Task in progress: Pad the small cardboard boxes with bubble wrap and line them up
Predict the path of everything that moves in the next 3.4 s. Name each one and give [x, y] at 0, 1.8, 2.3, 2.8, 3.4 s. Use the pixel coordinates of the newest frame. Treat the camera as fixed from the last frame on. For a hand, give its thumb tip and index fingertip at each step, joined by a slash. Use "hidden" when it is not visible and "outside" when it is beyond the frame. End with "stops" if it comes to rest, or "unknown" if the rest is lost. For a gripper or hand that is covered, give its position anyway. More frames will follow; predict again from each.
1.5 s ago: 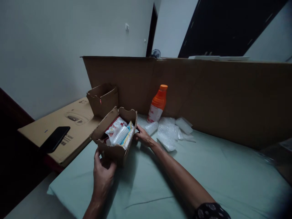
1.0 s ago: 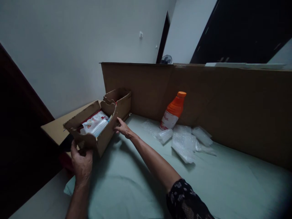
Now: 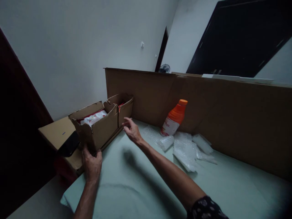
small cardboard box with white packets: [95, 125] hidden [100, 131] stops
small cardboard box with red snack packets: hidden hidden hidden outside [225, 213]

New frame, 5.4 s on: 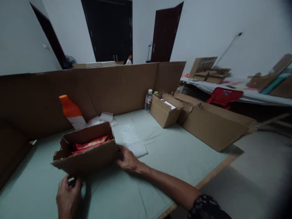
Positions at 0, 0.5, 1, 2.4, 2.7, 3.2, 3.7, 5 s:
bubble wrap sheet: [132, 139] [133, 142] [132, 155] [130, 165] [128, 164] [129, 171] [129, 174] [123, 193]
right hand: [117, 162]/[113, 149] [138, 148]/[138, 143] [136, 171]/[131, 161] [144, 187]/[138, 182] [142, 186]/[137, 184] [143, 194]/[137, 187] [141, 194]/[135, 184] [131, 200]/[126, 181]

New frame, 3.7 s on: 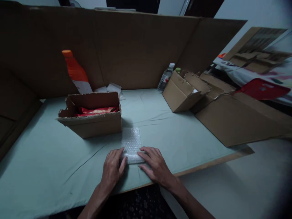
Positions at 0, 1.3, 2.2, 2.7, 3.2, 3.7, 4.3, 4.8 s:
small cardboard box with red snack packets: [93, 116] [93, 116] [91, 115] [84, 114] [87, 114] [96, 110] [43, 132] [28, 107]
bubble wrap sheet: [132, 146] [124, 159] [115, 105] [96, 119] [96, 117] hidden hidden hidden
left hand: [124, 157]/[125, 149] [122, 160]/[116, 147] [81, 136]/[85, 132] [82, 134]/[84, 129] [73, 134]/[62, 124] [87, 125]/[79, 118] [53, 159]/[39, 155] unknown
right hand: [140, 162]/[136, 154] [130, 166]/[127, 150] [124, 112]/[122, 105] [107, 117]/[108, 120] [109, 112]/[105, 110] [120, 124]/[121, 112] [87, 128]/[87, 112] [63, 123]/[62, 110]

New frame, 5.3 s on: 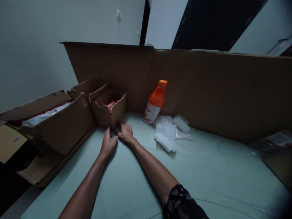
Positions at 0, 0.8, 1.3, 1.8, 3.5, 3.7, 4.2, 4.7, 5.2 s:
small cardboard box with red snack packets: [110, 108] [126, 118] stops
small cardboard box with white carton: [281, 167] [281, 167] [272, 167] [217, 175] [145, 154] [147, 152] [144, 149] [152, 152] [154, 152]
bubble wrap sheet: hidden hidden hidden hidden hidden hidden [240, 204] [237, 198] [262, 217]

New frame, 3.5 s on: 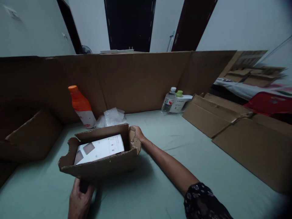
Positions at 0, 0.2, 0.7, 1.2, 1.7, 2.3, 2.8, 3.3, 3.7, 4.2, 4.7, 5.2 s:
small cardboard box with white carton: [100, 153] [101, 152] [94, 151] [100, 150] [100, 149] [71, 158] [80, 155] [78, 153] [80, 152] [76, 162] stops
bubble wrap sheet: hidden hidden [145, 152] [142, 149] [143, 154] [141, 152] [141, 152] [141, 152] [141, 152] [141, 152] [141, 152] [138, 144]
bubble wrap sheet: hidden hidden [107, 123] [107, 123] [107, 123] [107, 123] [107, 123] [118, 121] [122, 124] [136, 170] [128, 202] [132, 196]
left hand: [93, 178]/[87, 171] [93, 178]/[89, 171] [92, 181]/[87, 175] [91, 182]/[87, 175] [92, 182]/[86, 173] [69, 184]/[63, 182] [76, 180]/[70, 177] [74, 180]/[69, 180] [75, 179]/[71, 176] [74, 196]/[57, 186] [97, 217]/[95, 199] [121, 216]/[121, 198]
right hand: [126, 129]/[127, 131] [134, 127]/[133, 127] [165, 167]/[162, 162] [150, 163]/[146, 164] [146, 159]/[140, 153] [123, 142]/[118, 139] [122, 116]/[120, 115] [123, 123]/[124, 114] [133, 128]/[130, 126] [145, 171]/[143, 159] [152, 208]/[146, 204] [145, 156]/[146, 157]

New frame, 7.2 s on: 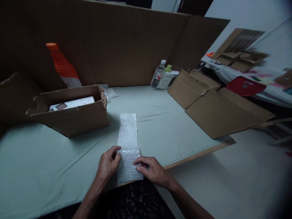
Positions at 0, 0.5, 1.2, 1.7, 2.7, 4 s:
bubble wrap sheet: [129, 159] [127, 162] [130, 146] [129, 143] [130, 145] [122, 152]
bubble wrap sheet: [128, 139] [128, 141] [129, 134] [129, 133] [130, 137] [122, 152]
left hand: [120, 153]/[122, 149] [119, 152]/[122, 150] [121, 146]/[121, 139] [123, 160]/[127, 145] [120, 155]/[128, 144] [120, 153]/[112, 141]
right hand: [137, 168]/[132, 165] [138, 178]/[131, 170] [142, 158]/[138, 149] [134, 155]/[133, 157] [134, 152]/[131, 150] [131, 152]/[130, 142]

